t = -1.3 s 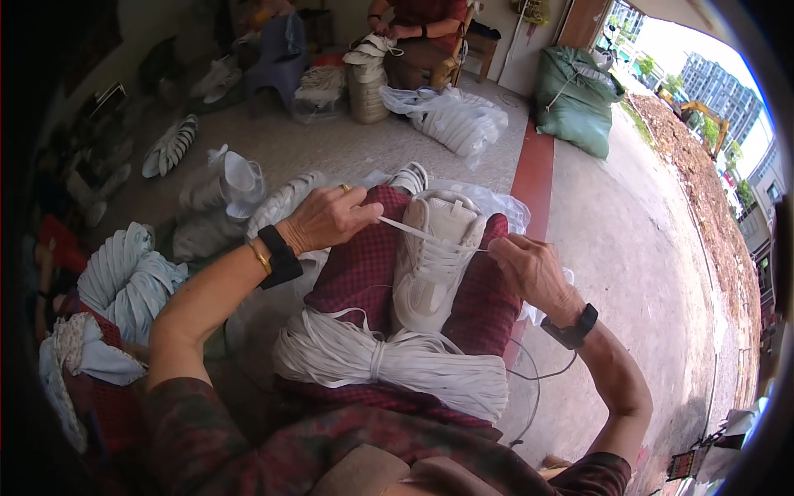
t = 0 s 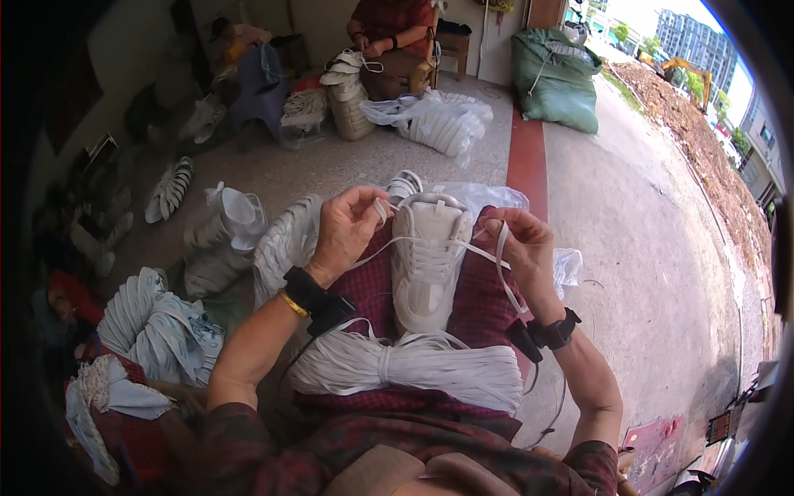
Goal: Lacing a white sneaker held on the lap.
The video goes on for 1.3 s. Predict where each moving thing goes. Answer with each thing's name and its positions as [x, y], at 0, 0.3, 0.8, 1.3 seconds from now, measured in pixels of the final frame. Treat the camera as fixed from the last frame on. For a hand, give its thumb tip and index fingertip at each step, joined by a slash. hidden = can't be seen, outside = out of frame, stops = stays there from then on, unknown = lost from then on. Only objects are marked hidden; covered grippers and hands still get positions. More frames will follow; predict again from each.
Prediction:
left hand: [383, 202]/[388, 199] [398, 237]/[398, 233] [398, 240]/[396, 235] [402, 246]/[396, 241]
right hand: [497, 219]/[491, 214] [464, 240]/[468, 242] [464, 242]/[475, 244] [462, 247]/[460, 231]

